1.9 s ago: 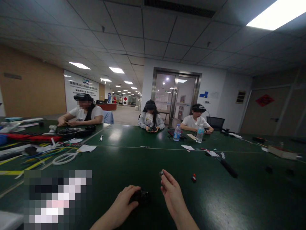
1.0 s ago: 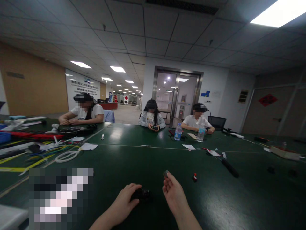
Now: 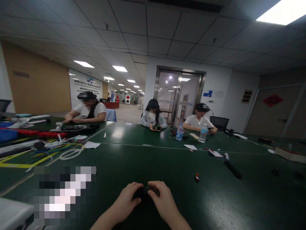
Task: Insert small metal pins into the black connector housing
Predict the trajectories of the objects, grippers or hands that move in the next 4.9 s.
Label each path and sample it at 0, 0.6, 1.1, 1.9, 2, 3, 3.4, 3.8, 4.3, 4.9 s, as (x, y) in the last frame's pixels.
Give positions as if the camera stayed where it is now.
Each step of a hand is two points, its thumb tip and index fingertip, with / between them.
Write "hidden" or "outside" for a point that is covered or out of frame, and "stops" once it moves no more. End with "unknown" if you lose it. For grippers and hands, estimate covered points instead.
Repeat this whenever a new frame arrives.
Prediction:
small metal pin piece: (147, 188) (145, 197) stops
right hand: (150, 192)/(148, 183) (149, 201)/(142, 195) (158, 197)/(149, 186) (155, 193)/(149, 190) (156, 193)/(149, 190) (157, 192)/(150, 189) (156, 192)/(150, 189) (155, 190)/(149, 188) (147, 203)/(143, 194) (149, 201)/(144, 195)

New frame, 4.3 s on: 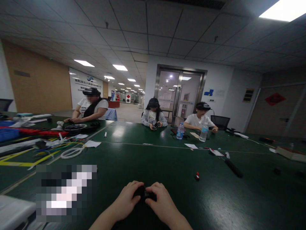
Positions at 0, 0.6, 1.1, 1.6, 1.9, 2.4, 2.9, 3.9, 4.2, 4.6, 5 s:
small metal pin piece: (146, 194) (146, 195) (147, 188) (154, 177) (157, 174) (161, 172) (163, 171) stops
right hand: (148, 201)/(144, 193) (150, 199)/(145, 194) (151, 191)/(148, 185) (155, 180)/(153, 175) (158, 176)/(157, 172) (162, 173)/(162, 170) (165, 173)/(164, 170) stops

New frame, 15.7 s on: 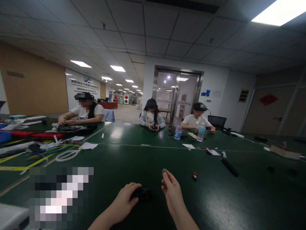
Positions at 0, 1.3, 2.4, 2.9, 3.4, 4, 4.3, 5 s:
small metal pin piece: (164, 171) (144, 196) (144, 197) (144, 195) stops
right hand: (164, 173)/(164, 170) (147, 200)/(142, 195) (147, 202)/(142, 197) (152, 199)/(145, 191) (151, 192)/(148, 185) (148, 196)/(147, 191) stops

